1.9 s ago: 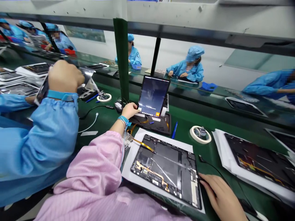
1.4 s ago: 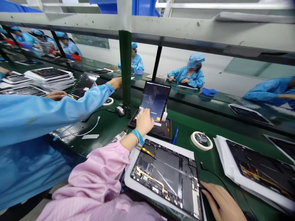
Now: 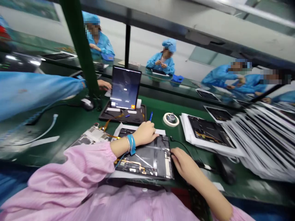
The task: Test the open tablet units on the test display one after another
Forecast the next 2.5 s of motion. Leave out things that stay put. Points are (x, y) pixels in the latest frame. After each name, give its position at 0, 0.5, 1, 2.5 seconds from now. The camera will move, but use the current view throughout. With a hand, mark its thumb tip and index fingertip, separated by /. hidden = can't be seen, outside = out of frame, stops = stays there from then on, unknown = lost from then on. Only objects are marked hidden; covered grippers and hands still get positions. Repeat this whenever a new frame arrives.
black USB test cable: (173, 155) (177, 142) hidden hidden
black audio plug cable: (172, 142) (172, 147) (172, 153) (171, 155)
right hand: (175, 156)/(170, 155) (176, 144)/(174, 141) (172, 150)/(174, 152) (206, 156)/(207, 148)

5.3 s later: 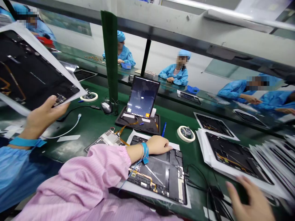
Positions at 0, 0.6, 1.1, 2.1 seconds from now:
open tablet chassis on white foam sheet: (157, 170) (156, 169) (153, 165) (148, 167)
blue pen: (164, 129) (164, 129) (165, 136) (197, 167)
black audio plug cable: (187, 175) (187, 168) hidden hidden
left hand: (172, 148)/(165, 148) (172, 148)/(166, 147) (126, 108)/(126, 102) (145, 152)/(140, 149)
right hand: (216, 182)/(216, 171) (192, 176)/(192, 177) (172, 134)/(169, 133) (182, 159)/(184, 163)

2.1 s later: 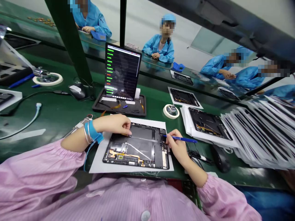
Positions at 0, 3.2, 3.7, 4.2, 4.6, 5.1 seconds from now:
open tablet chassis on white foam sheet: (137, 146) (145, 80) (145, 80) hidden hidden hidden
open tablet chassis on white foam sheet: (184, 97) hidden (168, 85) (179, 102) (142, 140) (139, 140)
blue pen: (181, 139) (148, 106) stops
orange flex ribbon cable: hidden (119, 108) hidden hidden hidden (131, 129)
left hand: (131, 134)/(126, 132) (127, 105)/(127, 107) (127, 106)/(128, 107) (122, 98)/(123, 100) (131, 113)/(131, 114) (126, 129)/(129, 131)

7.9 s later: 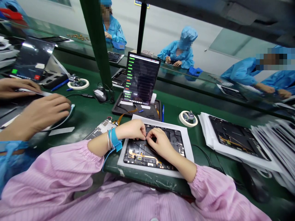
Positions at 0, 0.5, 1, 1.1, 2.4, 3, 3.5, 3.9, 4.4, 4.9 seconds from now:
open tablet chassis on white foam sheet: (154, 148) (154, 148) (154, 148) (154, 148) (158, 150) (160, 155) (160, 155) (160, 155) (162, 157) (160, 155)
orange flex ribbon cable: (145, 137) (145, 137) (135, 134) (135, 136) (139, 138) stops
black USB test cable: hidden hidden hidden hidden (194, 154) (194, 163) (193, 162) (194, 160) (191, 160) (195, 162)
left hand: (144, 139)/(145, 139) (144, 137)/(144, 139) (142, 102)/(143, 92) (141, 101)/(142, 90) (172, 134)/(167, 129) (173, 134)/(167, 133) (174, 136)/(167, 135) (177, 134)/(170, 135) (178, 135)/(169, 135) (176, 135)/(167, 136)
right hand: (148, 138)/(148, 139) (148, 138)/(148, 139) (149, 137)/(149, 138) (149, 137)/(149, 138) (197, 158)/(190, 154) (195, 164)/(190, 160) (193, 162)/(188, 159) (195, 162)/(190, 158) (193, 163)/(188, 158) (200, 165)/(192, 159)

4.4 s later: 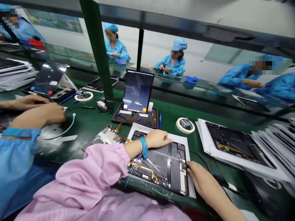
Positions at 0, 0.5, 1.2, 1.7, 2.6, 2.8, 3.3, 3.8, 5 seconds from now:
open tablet chassis on white foam sheet: (158, 163) (156, 160) (157, 160) (157, 160) (157, 160) (157, 160) (156, 160) (155, 159) (154, 158)
black USB test cable: (188, 166) (191, 168) (188, 164) (187, 162) (188, 163) (189, 163) (187, 165) (192, 153) hidden
left hand: (173, 140)/(165, 141) (172, 140)/(164, 142) (154, 108)/(154, 110) (124, 104)/(123, 100) (141, 110)/(141, 98) (141, 105)/(141, 94) (169, 140)/(164, 140) (167, 137)/(162, 139) (167, 137)/(163, 139)
right hand: (190, 169)/(185, 164) (196, 171)/(188, 165) (190, 167)/(186, 162) (190, 168)/(187, 161) (190, 168)/(188, 161) (190, 168)/(188, 162) (190, 168)/(184, 166) (193, 159)/(189, 147) (238, 174)/(236, 161)

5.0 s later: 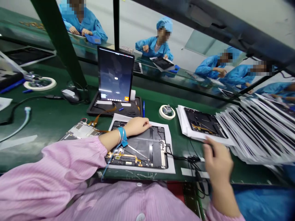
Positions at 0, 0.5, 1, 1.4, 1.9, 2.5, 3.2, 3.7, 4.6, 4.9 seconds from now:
blue pen: (144, 109) (144, 109) (144, 109) (144, 109) (144, 109) (144, 109) (144, 109) (144, 109) (144, 110) (164, 101)
black audio plug cable: (169, 153) (169, 153) (169, 153) (170, 154) (169, 145) (169, 145) (170, 149) (170, 149) hidden hidden
black computer mouse: (212, 149) (215, 153) (217, 155) (218, 157) (218, 157) (218, 157) hidden hidden hidden hidden
left hand: (152, 125)/(148, 128) (152, 125)/(149, 126) (152, 126)/(148, 127) (152, 126)/(148, 128) (152, 126)/(148, 128) (152, 125)/(148, 128) (153, 125)/(149, 127) (153, 125)/(149, 127) (121, 93)/(123, 91) (104, 96)/(100, 93)

